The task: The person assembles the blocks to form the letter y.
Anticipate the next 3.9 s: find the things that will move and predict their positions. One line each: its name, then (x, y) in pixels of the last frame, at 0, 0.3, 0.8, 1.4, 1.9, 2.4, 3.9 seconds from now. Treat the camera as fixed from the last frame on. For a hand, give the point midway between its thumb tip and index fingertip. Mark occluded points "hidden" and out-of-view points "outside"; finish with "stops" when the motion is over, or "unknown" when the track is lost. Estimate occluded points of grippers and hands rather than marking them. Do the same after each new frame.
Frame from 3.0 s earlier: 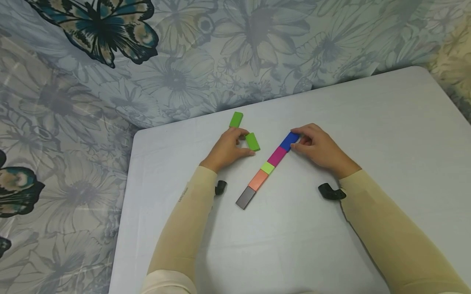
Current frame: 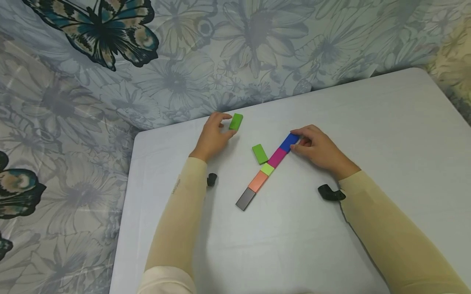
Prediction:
green rectangular block: (235, 122) (236, 121) (234, 123) (239, 131) (248, 136) stops
left hand: (240, 124) (242, 119) (244, 122) (244, 126) (255, 132) (257, 134) (259, 194)

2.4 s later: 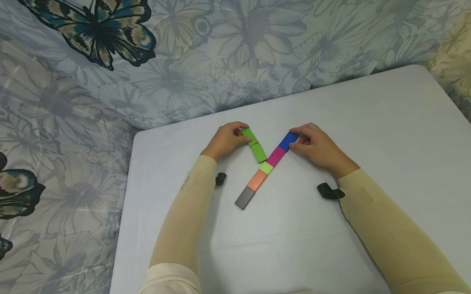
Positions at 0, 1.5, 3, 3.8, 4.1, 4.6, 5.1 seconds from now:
left hand: (256, 133) (258, 193) (267, 182) (254, 197) (255, 194) (258, 138) (267, 148)

